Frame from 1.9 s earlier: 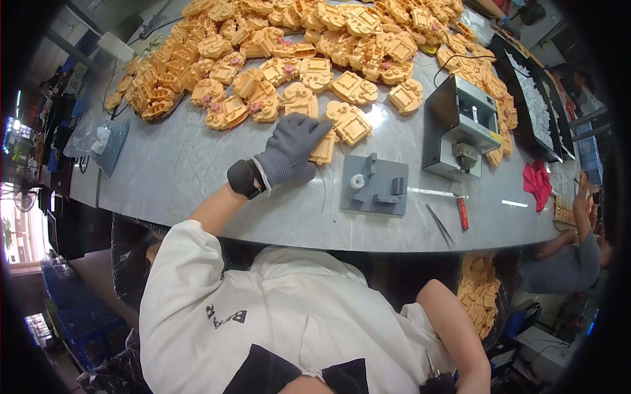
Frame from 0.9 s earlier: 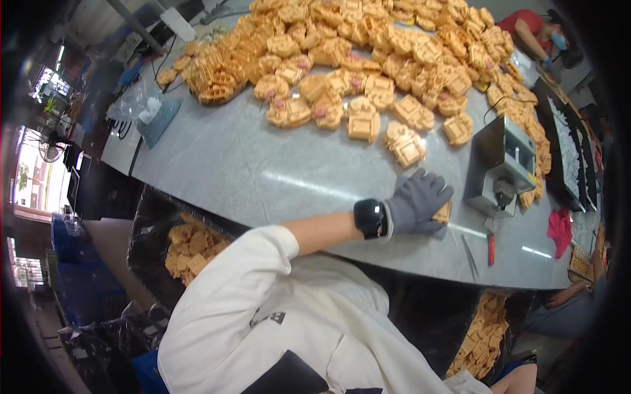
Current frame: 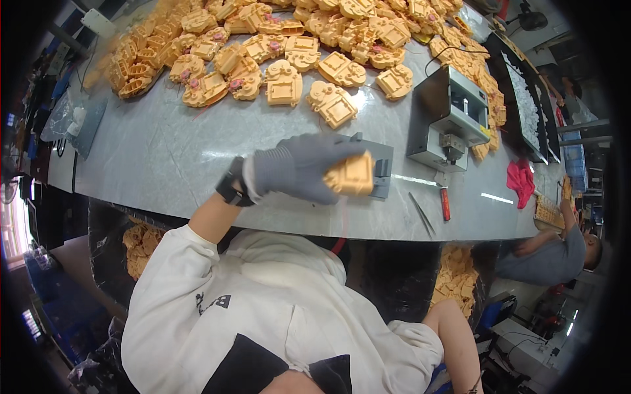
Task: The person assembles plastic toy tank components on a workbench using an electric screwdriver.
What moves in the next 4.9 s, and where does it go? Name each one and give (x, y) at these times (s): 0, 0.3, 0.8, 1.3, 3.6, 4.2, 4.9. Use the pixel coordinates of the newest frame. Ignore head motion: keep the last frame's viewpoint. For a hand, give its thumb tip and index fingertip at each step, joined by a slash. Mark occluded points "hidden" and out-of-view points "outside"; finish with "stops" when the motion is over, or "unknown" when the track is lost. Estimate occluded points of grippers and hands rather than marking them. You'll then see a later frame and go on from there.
orange plastic toy tank housing: (351, 174) (369, 160) (382, 163) (347, 159) (331, 172) (348, 171) (360, 170)
black electric screwdriver: hidden (459, 361) (471, 373) outside hidden (512, 151) (451, 209)
left hand: (330, 199)/(360, 159) (354, 179)/(374, 143) (372, 182)/(392, 144) (359, 172)/(371, 128) (337, 189)/(346, 142) (322, 208)/(320, 156) (343, 192)/(365, 164)

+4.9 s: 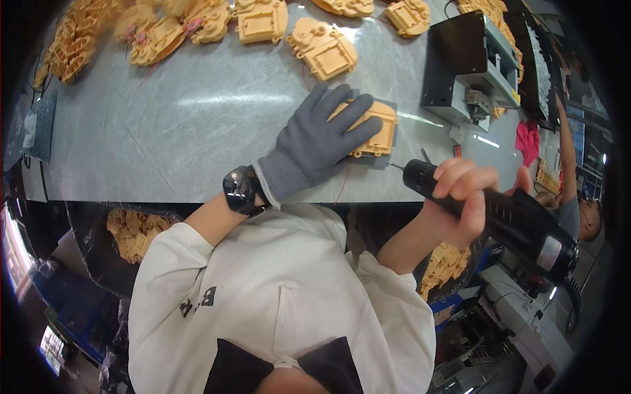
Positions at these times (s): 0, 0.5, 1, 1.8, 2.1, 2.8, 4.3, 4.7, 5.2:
black electric screwdriver: (493, 212) (480, 197) (481, 193) (477, 240) (473, 250) (483, 250) (484, 240) (480, 205) (473, 194)
left hand: (347, 152)/(378, 121) (355, 156)/(378, 123) (359, 158)/(374, 123) (366, 190)/(363, 174) (366, 194)/(365, 181) (361, 211)/(365, 196) (366, 216)/(368, 165) (352, 157)/(361, 106) (352, 153)/(360, 110)
right hand: (476, 201)/(531, 162) (449, 177)/(504, 141) (446, 169)/(501, 139) (481, 258)/(542, 207) (478, 272)/(535, 225) (504, 285)/(554, 220) (507, 269)/(551, 205) (468, 197)/(521, 159) (446, 186)/(497, 147)

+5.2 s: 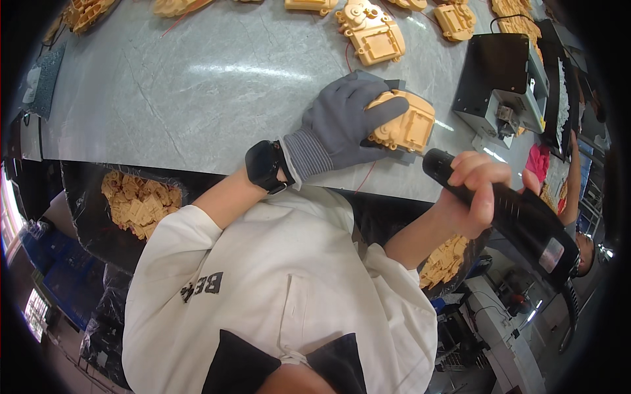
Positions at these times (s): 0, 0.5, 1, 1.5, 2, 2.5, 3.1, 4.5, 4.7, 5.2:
black electric screwdriver: (506, 208) (506, 205) (562, 208) (537, 211) (494, 225) (490, 205) (492, 200) (547, 168) (540, 206) (504, 193)
left hand: (383, 142)/(404, 101) (383, 143)/(402, 103) (380, 151)/(398, 104) (376, 154)/(397, 101) (383, 145)/(400, 106) (381, 149)/(401, 105) (383, 150)/(402, 106) (379, 150)/(392, 93) (383, 156)/(396, 96) (375, 154)/(381, 139)
right hand: (483, 195)/(534, 169) (470, 174)/(519, 157) (572, 200)/(573, 194) (540, 194)/(561, 174) (478, 212)/(532, 178) (458, 172)/(520, 138) (448, 161)/(510, 136) (540, 144)/(554, 145) (541, 186)/(553, 173) (509, 198)/(553, 152)

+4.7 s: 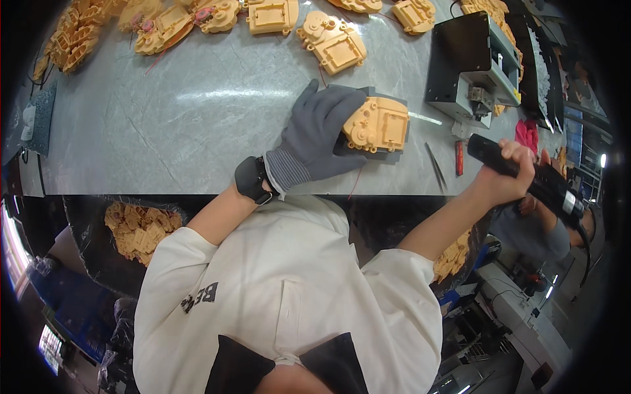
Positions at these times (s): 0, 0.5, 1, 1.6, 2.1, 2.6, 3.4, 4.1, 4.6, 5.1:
orange plastic toy tank housing: (377, 125) (377, 121) (376, 121) (376, 121) (376, 124) (376, 125) (375, 125) (373, 128) (382, 128) (112, 261)
black electric screwdriver: (527, 177) (476, 168) (473, 166) (471, 161) (493, 136) (487, 116) (483, 94) (488, 104) (517, 214) (487, 178)
left hand: (362, 157)/(363, 98) (352, 156)/(354, 141) (353, 158)/(356, 141) (353, 158)/(357, 140) (361, 150)/(363, 113) (355, 142)/(352, 105) (357, 139)/(356, 95) (359, 142)/(349, 87) (375, 121)/(361, 75) (127, 260)/(119, 257)
right hand: (524, 157)/(535, 142) (481, 170)/(519, 116) (483, 171)/(516, 118) (482, 166)/(512, 109) (471, 111)/(512, 79) (446, 88)/(481, 59) (426, 61)/(470, 41) (426, 66)/(463, 62) (531, 209)/(552, 185) (492, 161)/(508, 152)

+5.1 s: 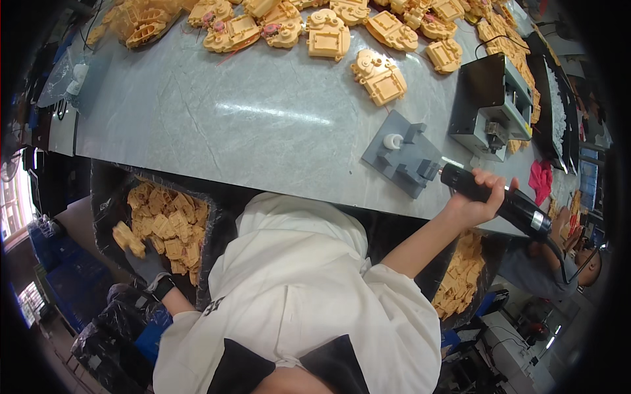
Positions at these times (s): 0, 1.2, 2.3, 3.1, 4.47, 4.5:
orange plastic toy tank housing: (379, 77) (379, 103) (391, 156) (393, 153) stops
black electric screwdriver: (496, 199) (477, 232) (464, 192) (474, 227) (536, 146) (538, 140)
left hand: (143, 242)/(135, 238) (358, 125)/(395, 85) (384, 179)/(404, 134) (403, 168)/(413, 109) (400, 164)/(404, 131) (400, 164)/(405, 132)
right hand: (500, 183)/(516, 175) (478, 213)/(495, 211) (460, 172)/(477, 166) (473, 208)/(493, 203) (527, 135)/(535, 128) (527, 128)/(535, 120)

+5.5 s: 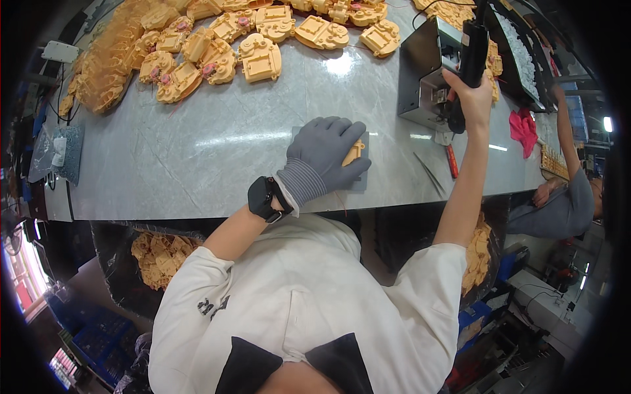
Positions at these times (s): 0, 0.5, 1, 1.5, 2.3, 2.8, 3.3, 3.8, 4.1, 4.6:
black electric screwdriver: (468, 74) (448, 65) (455, 74) (458, 84) (499, 119) (465, 168) (449, 157) (444, 157) (443, 161) (436, 169)
black and gray screw feeder machine: (437, 73) (425, 74) stops
left hand: (360, 161)/(358, 127) (359, 159)/(357, 127) (360, 159)/(357, 129) (360, 159)/(357, 129) (330, 177)/(330, 133) (339, 176)/(337, 132) stops
right hand: (445, 72)/(457, 70) (425, 66)/(438, 62) (428, 74)/(441, 73) (434, 84)/(443, 75) (479, 96)/(498, 88) (439, 158)/(472, 113) (407, 144)/(437, 109) (403, 143)/(429, 106) (401, 144)/(428, 109) (382, 156)/(414, 129)

